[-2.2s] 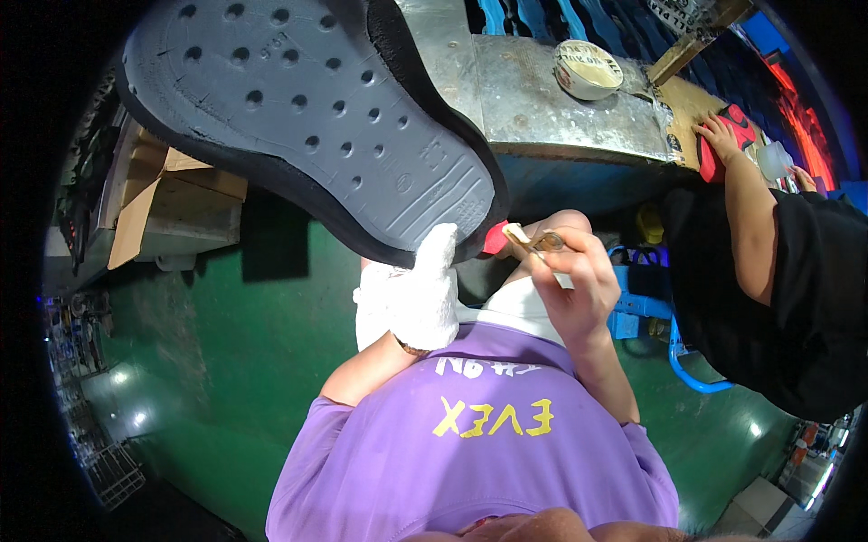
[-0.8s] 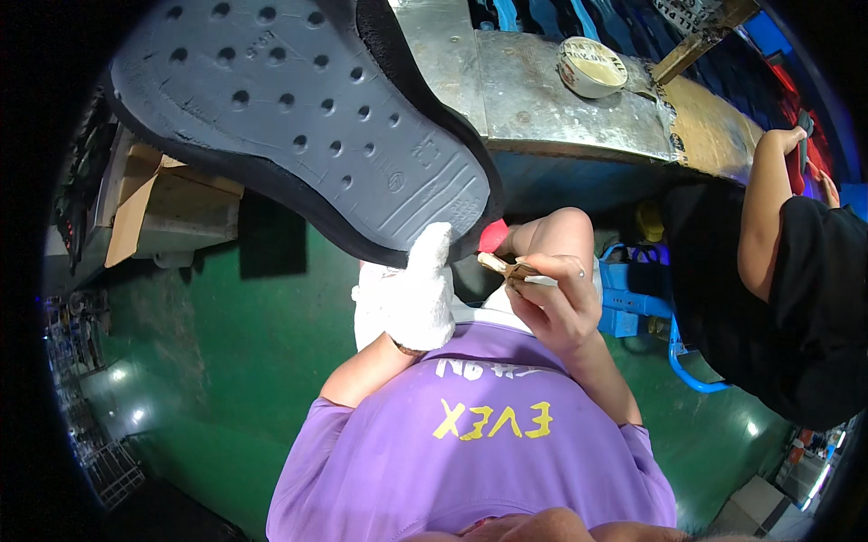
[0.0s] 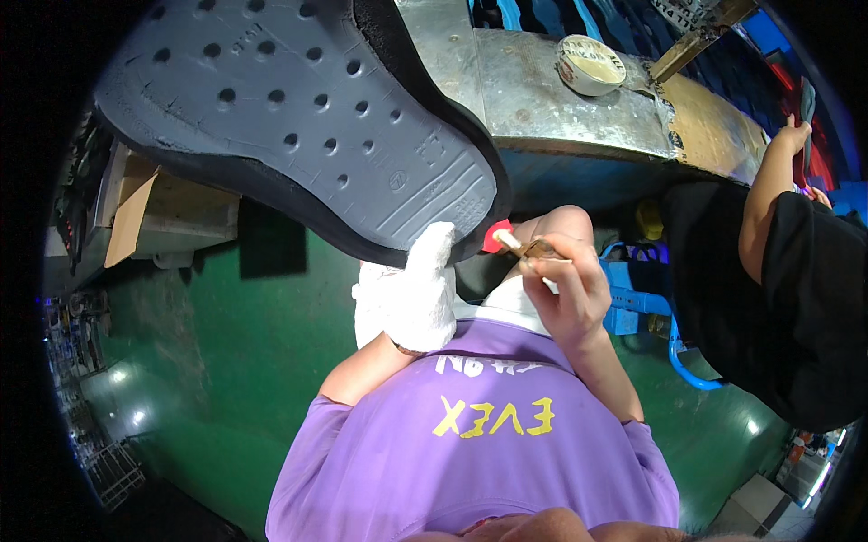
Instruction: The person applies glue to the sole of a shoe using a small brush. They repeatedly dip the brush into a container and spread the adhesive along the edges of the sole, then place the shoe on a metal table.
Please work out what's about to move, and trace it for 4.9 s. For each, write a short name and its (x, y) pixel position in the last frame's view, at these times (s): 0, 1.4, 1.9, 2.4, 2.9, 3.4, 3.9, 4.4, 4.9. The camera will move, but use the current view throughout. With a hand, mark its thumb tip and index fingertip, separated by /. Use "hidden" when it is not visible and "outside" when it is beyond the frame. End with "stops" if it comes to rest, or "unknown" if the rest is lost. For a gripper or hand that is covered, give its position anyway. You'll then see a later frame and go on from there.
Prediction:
small glue brush: (523, 248) (517, 259) (517, 263) (526, 251) (540, 245) (506, 275) (521, 260) (532, 248) (540, 245)
gray and black shoe sole with red tab: (315, 122) (316, 128) (322, 126) (318, 136) (333, 128) (364, 136) (325, 122) (337, 117) (343, 114)
left hand: (439, 246)/(424, 219) (430, 235)/(416, 214) (441, 239)/(441, 218) (450, 272)/(450, 236) (449, 245)/(439, 219) (455, 248)/(422, 216) (436, 238)/(409, 211) (453, 238)/(437, 212) (457, 235)/(430, 212)
right hand: (523, 267)/(538, 265) (517, 275)/(528, 273) (517, 278)/(530, 277) (524, 271)/(535, 268) (542, 252)/(554, 257) (511, 287)/(520, 288) (522, 274)/(536, 272) (529, 266)/(542, 266) (533, 267)/(548, 263)

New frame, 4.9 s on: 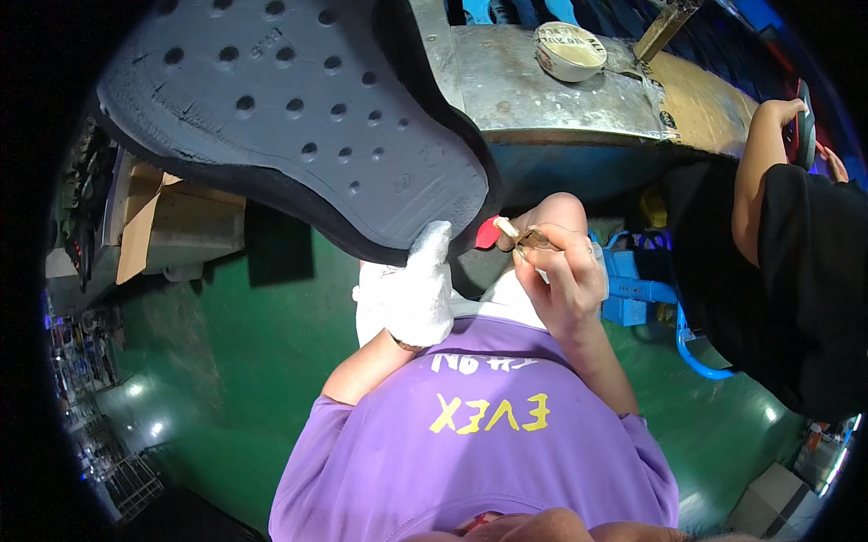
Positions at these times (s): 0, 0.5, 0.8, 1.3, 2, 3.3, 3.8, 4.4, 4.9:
small glue brush: (522, 237) (518, 244) (511, 261) (524, 250) (533, 242) (590, 48) (573, 59) (591, 49) (562, 151)
gray and black shoe sole with red tab: (319, 125) (314, 118) (329, 108) (648, 163) (684, 90) (684, 90) (684, 90) (684, 90) hidden
gray and black shoe sole with red tab: hidden hidden hidden hidden hidden (426, 97) (427, 102) (442, 105) (308, 70)
left hand: (440, 232)/(412, 211) (436, 233)/(415, 213) (444, 226)/(410, 201) (588, 228)/(590, 200) (579, 182)/(582, 148) (395, 206)/(393, 188) (378, 190)/(377, 170) (414, 156)/(423, 149) (393, 160)/(359, 135)
right hand: (518, 259)/(530, 254) (519, 264)/(534, 261) (512, 280)/(524, 274) (546, 241)/(567, 222) (534, 244)/(539, 248) (599, 59)/(606, 57) (582, 55)/(584, 55) (592, 59)/(599, 55) (576, 155)/(588, 159)

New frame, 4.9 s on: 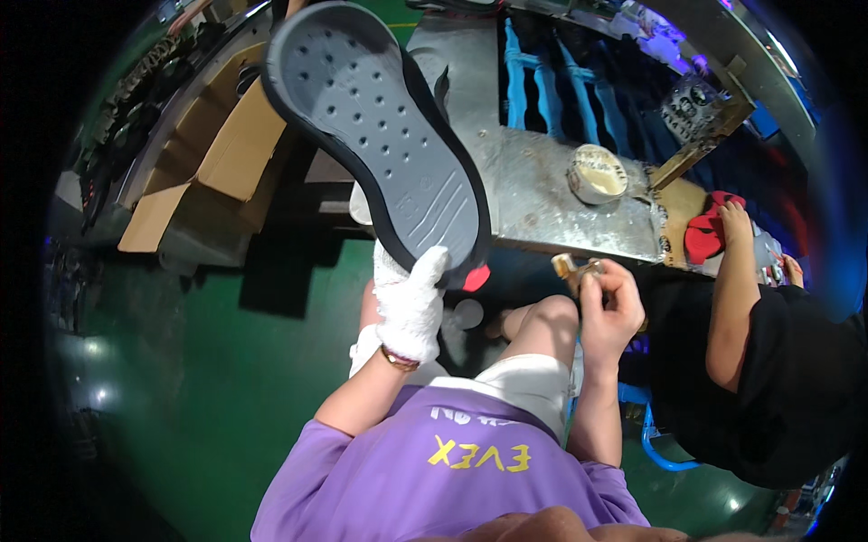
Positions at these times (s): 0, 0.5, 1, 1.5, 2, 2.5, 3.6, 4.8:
small glue brush: (575, 271) (501, 299) (502, 297) (516, 292) (498, 306) (505, 322) (501, 332) (502, 350)
gray and black shoe sole with red tab: (384, 142) (375, 165) (391, 173) (386, 175) (400, 171) (396, 174) (406, 174) (415, 175)
left hand: (438, 252)/(409, 217) (456, 277)/(435, 255) (456, 289)/(435, 269) (459, 285)/(437, 264) (456, 299)/(463, 291) (457, 291)/(465, 275) (463, 309)/(462, 292) (470, 302)/(446, 265)
right hand: (586, 276)/(595, 280) (503, 309)/(516, 312) (504, 310)/(511, 312) (517, 304)/(526, 307) (497, 320)/(510, 317) (504, 336)/(518, 333) (502, 342)/(518, 341) (503, 361)/(517, 360)

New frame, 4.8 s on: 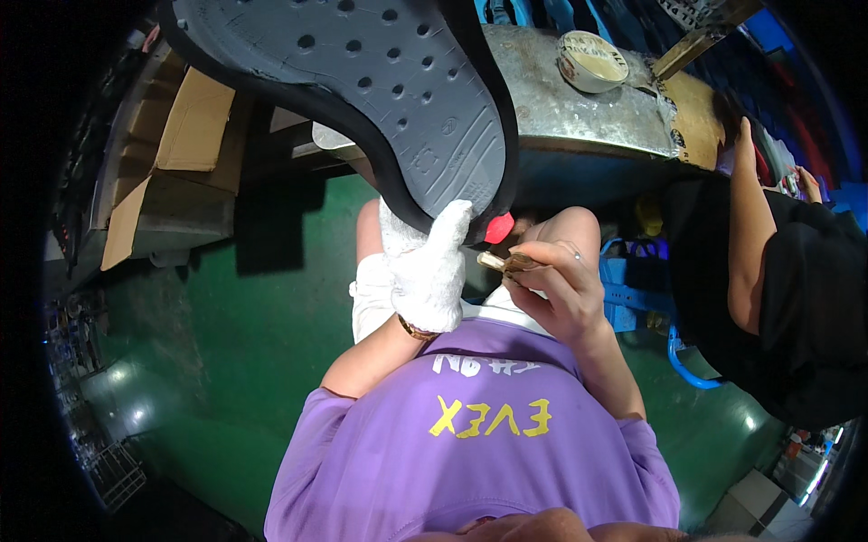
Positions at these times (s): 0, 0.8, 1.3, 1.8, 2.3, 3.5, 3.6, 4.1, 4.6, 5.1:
small glue brush: (509, 264) (522, 248) (520, 255) (526, 253) hidden (542, 252) (539, 253) (534, 247) (519, 219) (529, 209)
gray and black shoe sole with red tab: (373, 79) (398, 76) (409, 80) (403, 81) (579, 121) (700, 139) stops
gray and black shoe sole with red tab: hidden hidden hidden hidden (390, 6) (368, 25) (345, 43) (270, 92) (301, 85) (323, 94)
left hand: (462, 212)/(427, 173) (466, 214)/(453, 190) (469, 228)/(463, 196) (472, 220)/(470, 189) (549, 229)/(539, 183) (333, 57)/(330, 72) (318, 73)/(317, 86) (322, 156)/(308, 141) (437, 211)/(391, 174) (446, 217)/(391, 186)
right hand: (512, 277)/(528, 275) (523, 267)/(541, 263) (522, 272)/(535, 269) (529, 270)/(542, 271) (558, 265)/(563, 271) (551, 248)/(554, 253) (550, 247)/(553, 254) (549, 242)/(554, 251) (521, 236)/(535, 238) (528, 224)/(542, 227)

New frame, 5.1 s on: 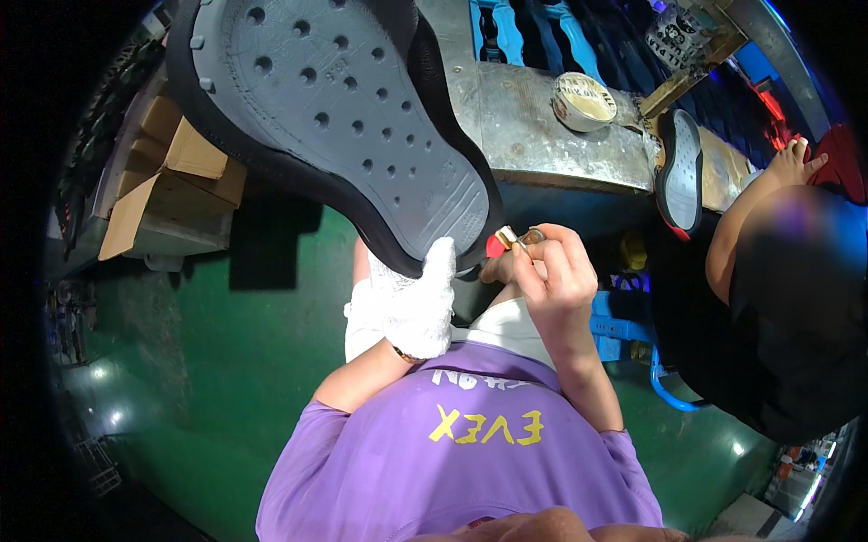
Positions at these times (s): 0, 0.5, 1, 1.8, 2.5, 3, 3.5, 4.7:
small glue brush: (519, 237) (528, 235) (508, 252) (533, 251) (515, 272) (518, 272) (534, 257) (521, 276)
gray and black shoe sole with red tab: (346, 119) (360, 125) (358, 127) (348, 139) (353, 132) (343, 141) (349, 140) (360, 136)
left hand: (445, 241)/(396, 210) (445, 245)/(395, 216) (442, 245)/(390, 213) (448, 253)/(406, 218) (445, 250)/(403, 215) (439, 254)/(396, 221) (444, 255)/(399, 219) (437, 259)/(404, 228)
right hand: (519, 251)/(530, 254) (530, 249)/(538, 251) (511, 269)/(521, 269) (530, 267)/(544, 265) (514, 293)/(525, 289) (515, 284)/(531, 286) (531, 273)/(545, 272) (520, 290)/(532, 292)

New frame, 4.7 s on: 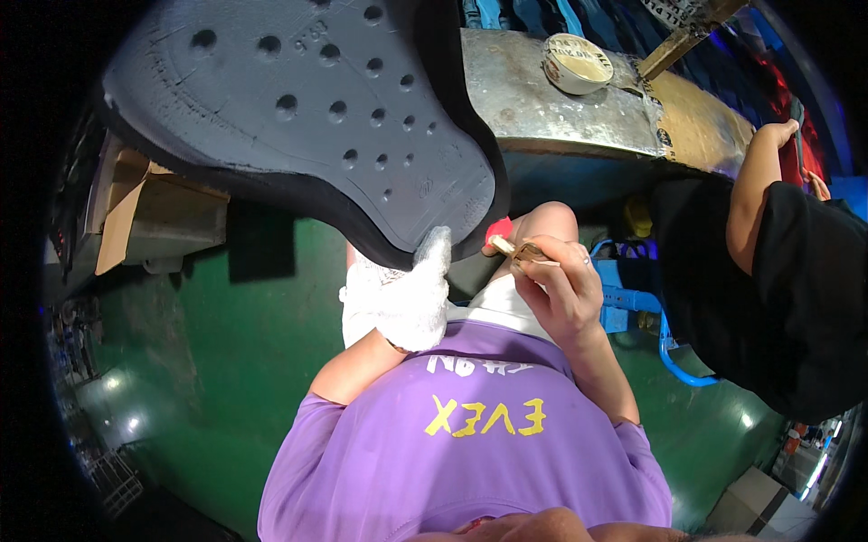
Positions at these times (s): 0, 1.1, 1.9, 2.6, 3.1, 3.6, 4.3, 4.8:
small glue brush: (517, 251) (521, 251) (531, 256) (516, 253) (485, 249) (494, 255) (501, 243) (491, 248)
gray and black shoe sole with red tab: (332, 115) (333, 114) (482, 62) (670, 117) stops
left hand: (425, 237)/(389, 206) (434, 234)/(388, 198) (491, 202)/(447, 151) (641, 147)/(643, 145) (415, 223)/(418, 218) (449, 240)/(450, 237) (450, 233)/(449, 236) (443, 239)/(443, 244)
right hand: (516, 265)/(529, 267) (520, 263)/(533, 264) (524, 254)/(534, 252) (508, 254)/(515, 256) (492, 247)/(500, 250) (499, 247)/(508, 246) (509, 231)/(511, 234) (499, 238)/(504, 241)

